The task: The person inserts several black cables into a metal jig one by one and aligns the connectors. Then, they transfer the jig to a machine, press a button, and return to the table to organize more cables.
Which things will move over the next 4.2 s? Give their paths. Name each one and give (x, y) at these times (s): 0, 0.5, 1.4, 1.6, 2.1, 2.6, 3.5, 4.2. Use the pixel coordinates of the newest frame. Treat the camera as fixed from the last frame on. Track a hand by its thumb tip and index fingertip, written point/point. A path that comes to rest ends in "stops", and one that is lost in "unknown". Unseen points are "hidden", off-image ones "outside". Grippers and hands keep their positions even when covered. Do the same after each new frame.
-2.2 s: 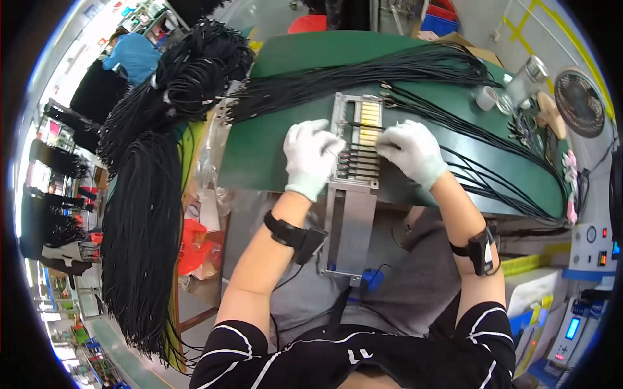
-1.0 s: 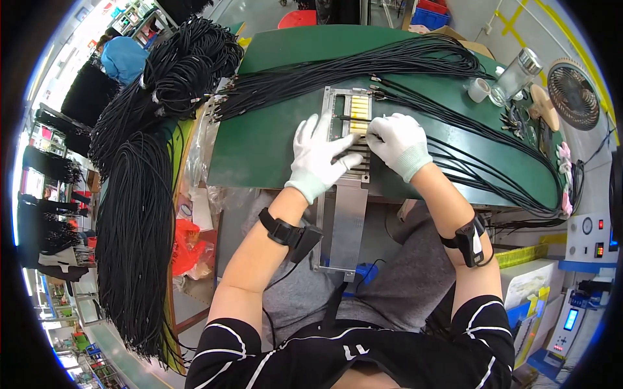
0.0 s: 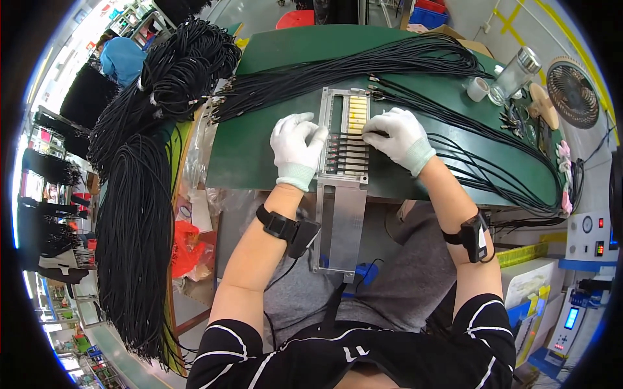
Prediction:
black cable: hidden hidden (393, 99) (392, 98) (349, 135) (356, 131) (367, 124) (373, 140)
left hand: (322, 129)/(315, 127) (318, 125)/(317, 126) (349, 147)/(352, 135) (350, 144)/(350, 132) (337, 129)/(331, 129) (322, 121)/(318, 120) (321, 118)/(321, 114) (350, 146)/(349, 136)
right hand: (370, 135)/(371, 129) (380, 128)/(381, 125) (398, 103)/(402, 97) (400, 102)/(402, 99) (350, 141)/(353, 135) (367, 133)/(364, 124) (375, 126)/(371, 119) (391, 107)/(396, 102)

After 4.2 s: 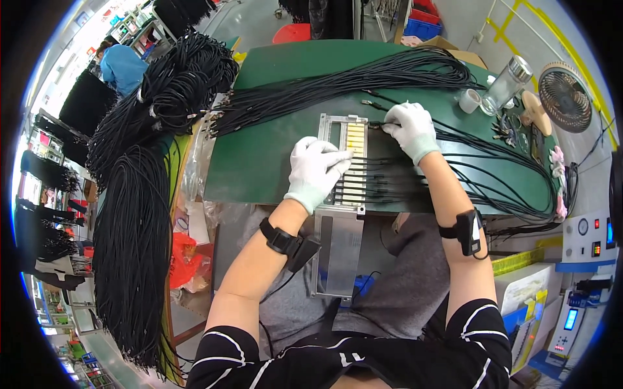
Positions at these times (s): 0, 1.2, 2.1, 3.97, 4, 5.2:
black cable: (382, 124) (363, 146) (364, 150) (364, 162) (364, 162) hidden
left hand: (346, 165)/(345, 155) (317, 141)/(318, 139) (323, 144)/(326, 144) (321, 142)/(324, 144) (322, 142)/(324, 144) (349, 165)/(352, 153)
right hand: (386, 126)/(390, 121) (369, 148)/(373, 145) (370, 151)/(370, 146) (366, 148)/(369, 145) (366, 148)/(369, 145) (396, 167)/(396, 160)

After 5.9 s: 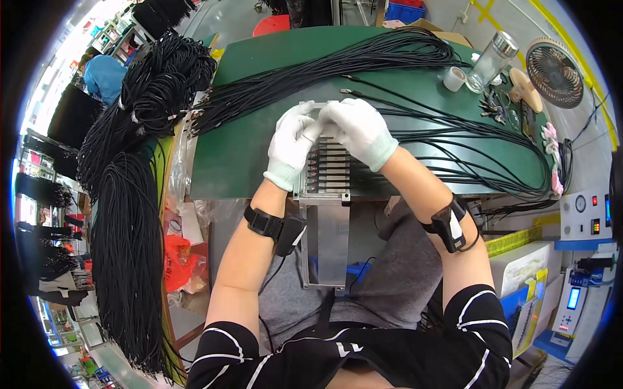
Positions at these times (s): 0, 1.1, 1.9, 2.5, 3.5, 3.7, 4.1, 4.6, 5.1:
black cable: (323, 124) (351, 128) (350, 132) (350, 132) hidden hidden hidden hidden hidden
black cable: hidden (357, 108) (356, 109) (350, 122) (354, 127) hidden hidden hidden hidden
black cable: hidden hidden hidden hidden (359, 106) (327, 120) (344, 118) (344, 115) (350, 122)
left hand: (321, 127)/(320, 128) (325, 136)/(324, 127) (332, 141)/(332, 129) (298, 120)/(296, 119) (333, 134)/(330, 126) (324, 125)/(320, 123) (298, 113)/(298, 111) (301, 117)/(301, 115) (332, 131)/(331, 118)
right hand: (327, 124)/(326, 114) (359, 128)/(360, 125) (361, 111)/(362, 106) (357, 122)/(357, 117) (361, 105)/(365, 102) (334, 121)/(338, 117) (352, 123)/(352, 117) (350, 117)/(349, 112) (362, 103)/(366, 101)

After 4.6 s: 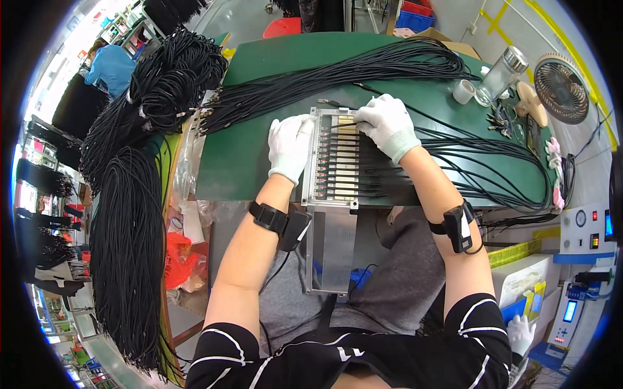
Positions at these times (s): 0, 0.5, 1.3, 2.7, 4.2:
black cable: (341, 106) (367, 112) (356, 118) (356, 124) hidden
black cable: (374, 90) (374, 90) (374, 90) (359, 113) (352, 118)
left hand: (311, 122)/(311, 120) (341, 138)/(341, 125) (308, 117)/(304, 115) (326, 116)/(320, 111) (306, 115)/(308, 115)
right hand: (360, 125)/(359, 120) (372, 111)/(376, 109) (360, 125)/(360, 119) (367, 113)/(371, 106) (363, 124)/(352, 116)

